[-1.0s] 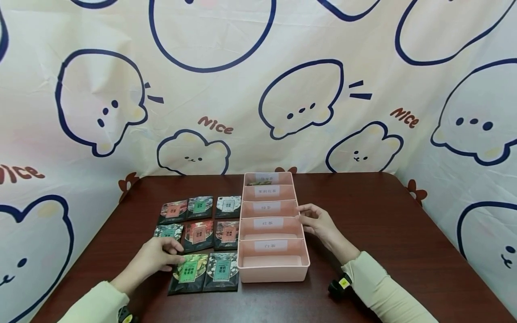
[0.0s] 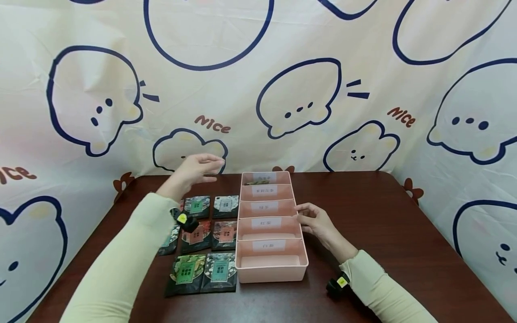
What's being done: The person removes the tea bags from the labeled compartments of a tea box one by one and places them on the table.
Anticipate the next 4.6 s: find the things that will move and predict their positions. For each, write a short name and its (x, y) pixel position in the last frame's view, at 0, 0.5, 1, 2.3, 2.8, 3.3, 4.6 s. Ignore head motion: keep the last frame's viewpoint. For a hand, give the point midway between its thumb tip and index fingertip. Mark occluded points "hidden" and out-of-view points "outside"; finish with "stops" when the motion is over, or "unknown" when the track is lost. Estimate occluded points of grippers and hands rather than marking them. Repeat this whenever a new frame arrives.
green and black tea bag packet: (259, 182) (259, 182) (260, 181) (229, 152) (198, 183) (163, 237) (149, 276)
left hand: (218, 163) (238, 181) (242, 184) (208, 142) (182, 168) (150, 221) (142, 259)

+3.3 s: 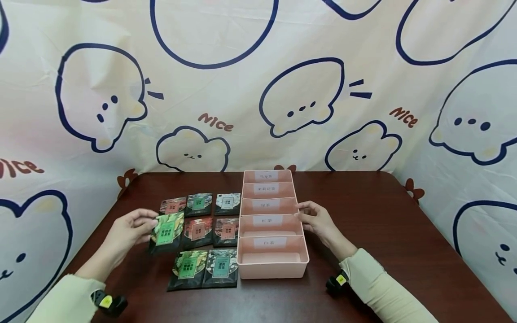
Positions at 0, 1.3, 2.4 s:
green and black tea bag packet: (167, 232) (152, 270) (156, 271)
left hand: (154, 217) (146, 254) (148, 257)

